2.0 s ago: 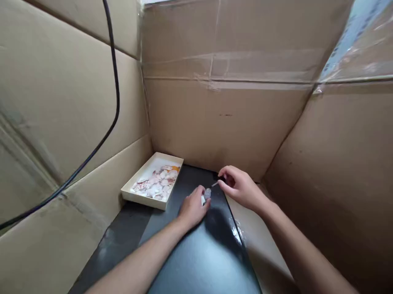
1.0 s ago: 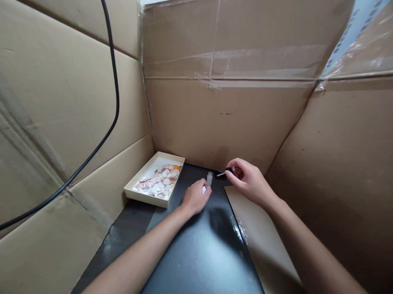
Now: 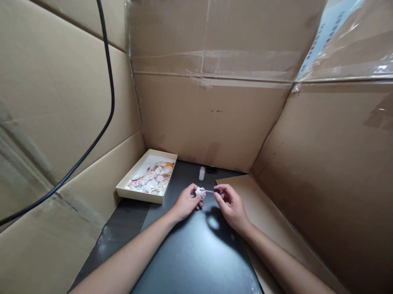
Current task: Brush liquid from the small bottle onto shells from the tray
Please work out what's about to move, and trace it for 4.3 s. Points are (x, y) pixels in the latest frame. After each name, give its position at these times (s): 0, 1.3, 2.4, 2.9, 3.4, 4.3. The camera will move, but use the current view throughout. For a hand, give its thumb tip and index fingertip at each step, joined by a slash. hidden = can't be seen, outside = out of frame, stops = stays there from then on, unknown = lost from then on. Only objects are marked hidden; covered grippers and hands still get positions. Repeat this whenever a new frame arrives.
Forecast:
white ribbed scallop shell: (201, 193) (200, 193) (201, 183) stops
left hand: (207, 194)/(201, 195) (206, 193)/(200, 193) (206, 187)/(203, 184) (205, 187)/(205, 178) stops

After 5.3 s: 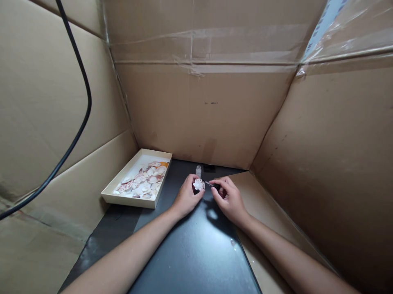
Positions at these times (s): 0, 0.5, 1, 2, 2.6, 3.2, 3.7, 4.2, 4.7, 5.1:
black cap with brush: (216, 187) (216, 186) (214, 189) (213, 189) (221, 179) (205, 159) (199, 166) (198, 167) (202, 168) (203, 169)
cream tray of shells: (139, 178) (139, 178) (139, 178) (139, 178) (139, 178) (139, 178) (139, 178) (138, 178) (156, 180) (158, 182)
white ribbed scallop shell: (199, 185) (200, 185) (200, 185) (199, 185) (199, 186) (156, 164) hidden hidden hidden hidden
left hand: (203, 190)/(200, 182) (203, 189)/(201, 179) (202, 189)/(201, 180) (201, 190)/(203, 179) (198, 189)/(202, 180) (157, 170)/(157, 162) (153, 177)/(154, 166) (163, 188)/(163, 189) (176, 185)/(177, 185) (178, 188)/(178, 187)
right hand: (212, 190)/(208, 184) (213, 189)/(212, 183) (212, 191)/(211, 186) (211, 191)/(211, 186) (219, 180)/(217, 174) (204, 162)/(202, 157) (198, 170)/(194, 166) (197, 170)/(195, 166) (201, 170)/(198, 166) (201, 171)/(199, 167)

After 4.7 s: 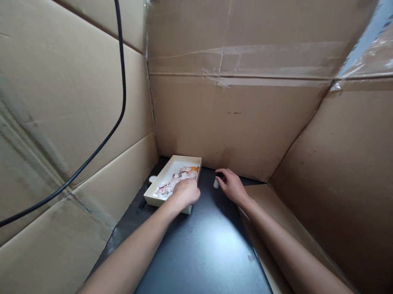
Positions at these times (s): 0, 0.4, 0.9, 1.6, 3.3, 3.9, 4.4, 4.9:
left hand: (193, 189)/(193, 189) (195, 192)/(194, 191) (194, 176)/(195, 176) (191, 181)/(195, 174) (198, 165)/(199, 173) (179, 172)/(186, 165) (185, 175)/(187, 172) (192, 169)/(191, 169)

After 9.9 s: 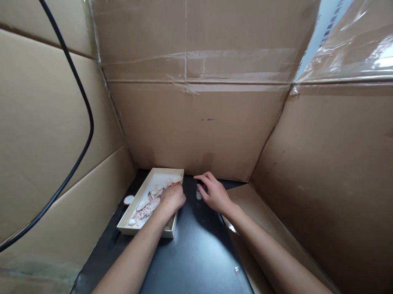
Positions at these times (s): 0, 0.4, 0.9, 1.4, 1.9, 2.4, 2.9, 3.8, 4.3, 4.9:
black cap with brush: (200, 183) (200, 181) (203, 179) (207, 177) (213, 180) (220, 187) (224, 195) (222, 207) (220, 208) (218, 210)
cream tray of shells: (155, 202) (157, 203) (156, 202) (154, 200) (145, 196) (137, 198) stops
small cream shell: hidden hidden hidden hidden hidden hidden (188, 205) (196, 211) (199, 214) (199, 211)
left hand: (181, 194)/(180, 193) (183, 194)/(183, 193) (182, 194)/(181, 193) (181, 194)/(180, 191) (172, 191)/(170, 189) (165, 194)/(164, 191) (191, 210)/(190, 205) (202, 213)/(196, 209) stops
right hand: (200, 186)/(194, 179) (199, 183)/(194, 177) (202, 182)/(196, 174) (205, 180)/(200, 172) (212, 181)/(206, 172) (219, 189)/(213, 179) (222, 195)/(219, 190) (217, 206)/(215, 206) (216, 207)/(214, 206) (213, 209)/(212, 207)

